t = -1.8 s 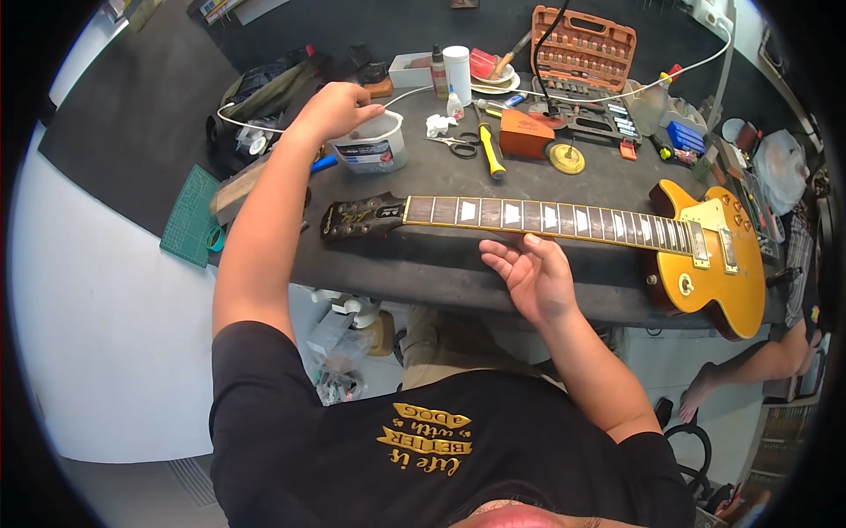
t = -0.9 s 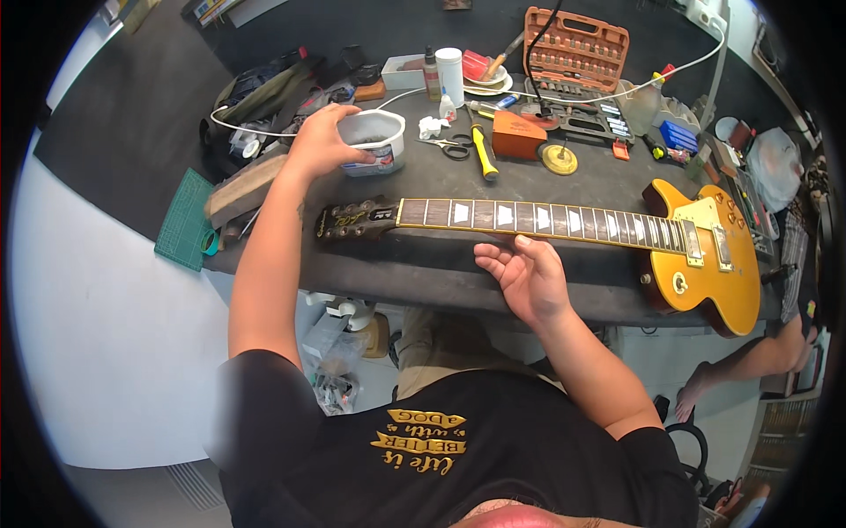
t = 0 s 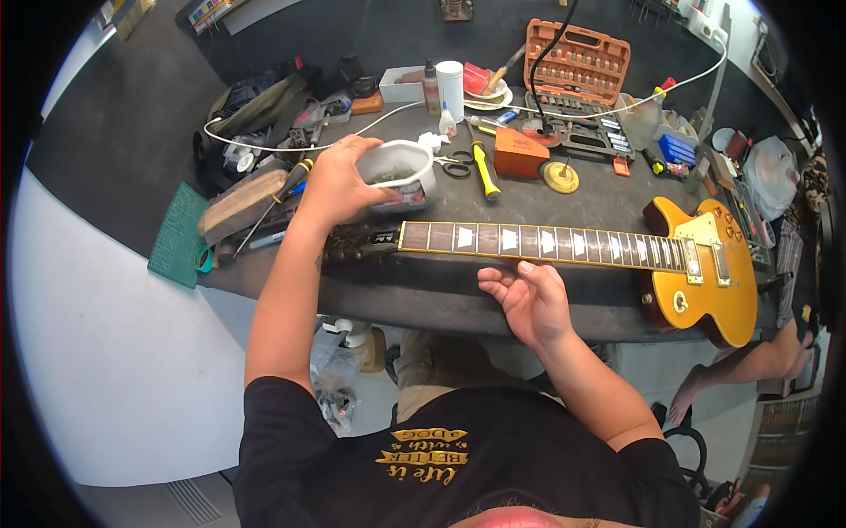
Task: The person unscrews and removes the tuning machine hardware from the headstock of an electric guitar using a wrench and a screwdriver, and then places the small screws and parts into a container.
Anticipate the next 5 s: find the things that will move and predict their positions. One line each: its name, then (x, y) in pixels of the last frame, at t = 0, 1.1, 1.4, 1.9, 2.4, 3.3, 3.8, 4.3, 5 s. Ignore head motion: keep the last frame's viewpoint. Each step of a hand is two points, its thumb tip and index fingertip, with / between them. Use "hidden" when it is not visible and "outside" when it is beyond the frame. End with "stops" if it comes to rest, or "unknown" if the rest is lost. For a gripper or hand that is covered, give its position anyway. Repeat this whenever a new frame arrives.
translucent plastic tub with label: (397, 176) (386, 174) (388, 168) (395, 171) (401, 174) (403, 168) (398, 163) (397, 164) (371, 117)
left hand: (397, 197)/(381, 143) (374, 199)/(381, 150) (382, 195)/(381, 148) (384, 208)/(384, 157) (383, 212)/(385, 157) (384, 210)/(389, 179) (369, 210)/(370, 164) (392, 203)/(385, 142) (365, 132)/(343, 104)
right hand: (527, 264)/(506, 254) (517, 294)/(510, 295) (567, 310)/(565, 303) (575, 326)/(573, 319) (578, 324)/(575, 317) (574, 311)/(573, 308) (574, 311)/(574, 308) (569, 309)/(569, 304) (560, 302)/(560, 297)

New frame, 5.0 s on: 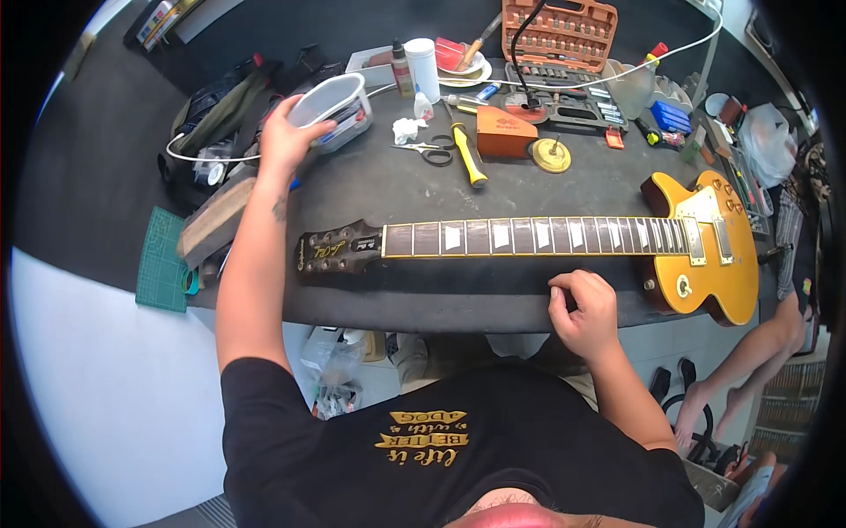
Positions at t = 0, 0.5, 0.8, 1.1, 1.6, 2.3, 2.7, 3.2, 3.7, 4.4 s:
black and yellow screwdriver: (254, 206) (254, 206) (254, 206) (254, 206) (252, 205) (241, 172) (287, 146) (289, 153) (296, 164) (284, 174)
left hand: (331, 127)/(304, 100) (313, 130)/(278, 111) (278, 267)/(266, 255) (277, 282)/(263, 273) (227, 245)/(223, 238) (320, 198)/(322, 198) (361, 202)/(359, 199) (362, 201)/(364, 191) (369, 203)/(370, 191) (351, 203)/(352, 197)
right hand: (557, 291)/(557, 287) (631, 345)/(628, 348) (615, 351)/(609, 351) (661, 309)/(653, 306) (614, 333)/(605, 332) (546, 381)/(551, 361) (450, 305)/(450, 292) (199, 135)/(244, 100) (197, 180)/(238, 118) (229, 204)/(237, 156)

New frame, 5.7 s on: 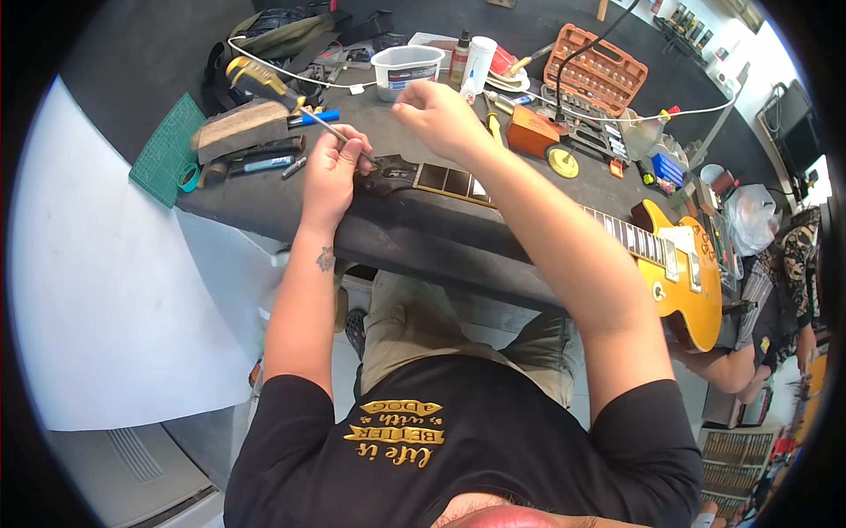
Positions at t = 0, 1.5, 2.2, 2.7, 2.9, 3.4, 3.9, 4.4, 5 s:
black and yellow screwdriver: (290, 99) (335, 92) (343, 94) (332, 94) (323, 90) (322, 87) (344, 82) (370, 82) (370, 90)
left hand: (358, 136)/(361, 138) (367, 135)/(376, 137) (371, 138)/(373, 133) (375, 143)/(375, 136) (369, 142)/(366, 136) (394, 136)/(391, 137) (408, 143)/(401, 146) (404, 138)/(407, 131) (395, 133)/(401, 131)
right hand: (397, 108)/(403, 108) (325, 66)/(305, 51) (325, 81)/(306, 68) (310, 89)/(285, 54) (280, 68)/outside (415, 54)/(405, 65) outside (301, 67)/(332, 26) (326, 55)/(325, 48)

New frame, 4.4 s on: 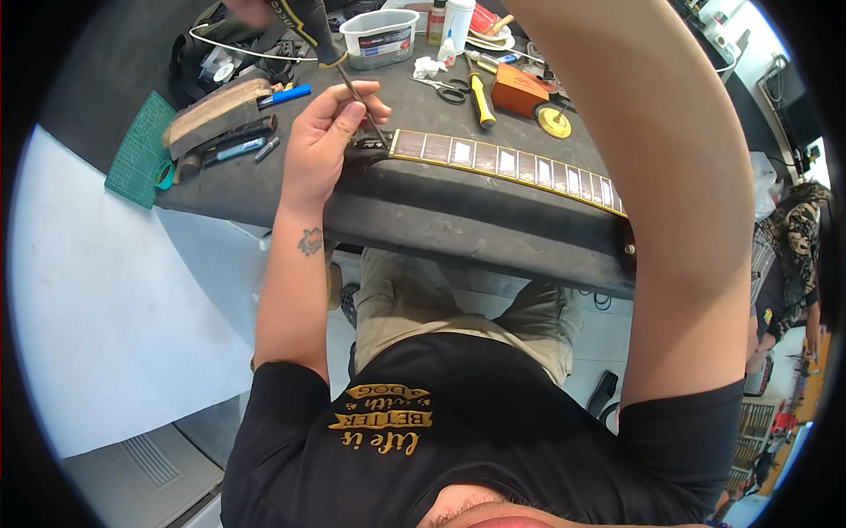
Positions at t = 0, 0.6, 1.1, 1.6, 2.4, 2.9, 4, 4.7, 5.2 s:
black and yellow screwdriver: (328, 51) (329, 60) (322, 57) (306, 63) (302, 103) (323, 113) stops
left hand: (373, 106)/(376, 99) (363, 102)/(370, 99) (351, 106)/(354, 93) (358, 109)/(354, 101) (268, 137)/(265, 136) (341, 141)/(342, 130) (348, 128)/(343, 133) (308, 126)/(315, 123) (302, 143)/(303, 137)
right hand: (243, 47)/outside (269, 30)/(272, 23) (286, 15)/(241, 11) (285, 24)/(275, 20) (384, 149)/(392, 137) (399, 115)/(396, 114) (392, 141)/(395, 135) (394, 140)/(396, 133) (387, 130)/(393, 127)

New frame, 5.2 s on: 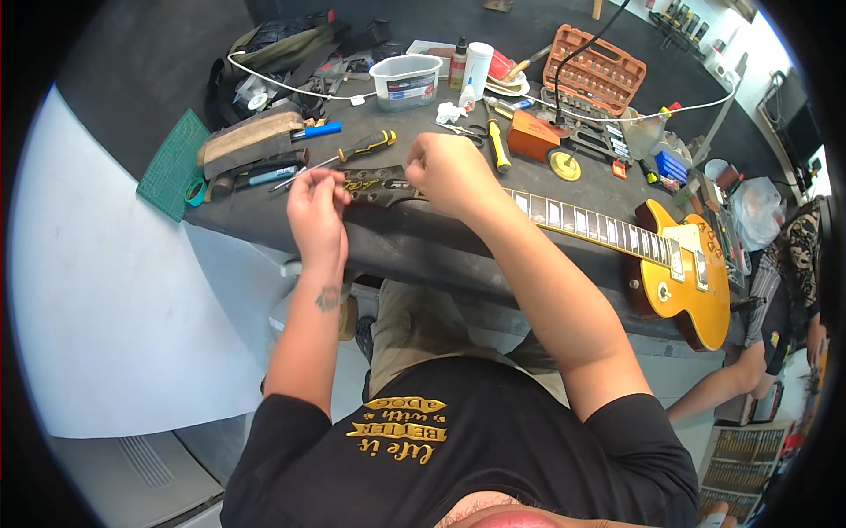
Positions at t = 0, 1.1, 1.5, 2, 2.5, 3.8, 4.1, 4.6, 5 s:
black bell-shaped truss rod cover with white back: (395, 183) (395, 183) (395, 183) (395, 183) (395, 183) (349, 139) (353, 149) (356, 149) (381, 138)
left hand: (332, 179)/(334, 173) (339, 234)/(344, 238) (359, 45)/(368, 46) (381, 62)/(386, 68) (379, 52)/(377, 54) (347, 139)/(346, 125) (343, 143)/(355, 137) (359, 147)/(356, 133) (373, 153)/(373, 141)
right hand: (412, 173)/(417, 169) (466, 266)/(464, 258) (469, 254)/(466, 247) (468, 253)/(465, 248) (464, 251)/(463, 246) (464, 259)/(462, 252) stops

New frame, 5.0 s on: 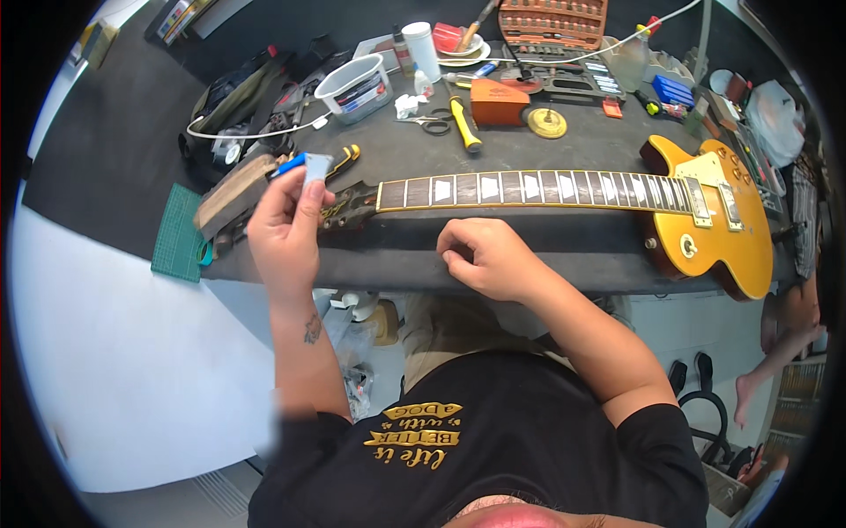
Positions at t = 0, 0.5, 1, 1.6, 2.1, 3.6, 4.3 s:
black bell-shaped truss rod cover with white back: (317, 169) (454, 243) (441, 249) (437, 250) (439, 267) hidden hidden
left hand: (316, 186)/(315, 172) (434, 251)/(439, 239) (428, 249)/(434, 244) (421, 243)/(429, 236) (424, 251)/(436, 251) (438, 266)/(444, 256) (434, 266)/(437, 249)
right hand: (450, 257)/(449, 251) (448, 255)/(450, 241) (454, 250)/(457, 248) (457, 256)/(456, 253) (456, 269)/(455, 259) (473, 57)/(471, 53) (504, 119)/(527, 132)

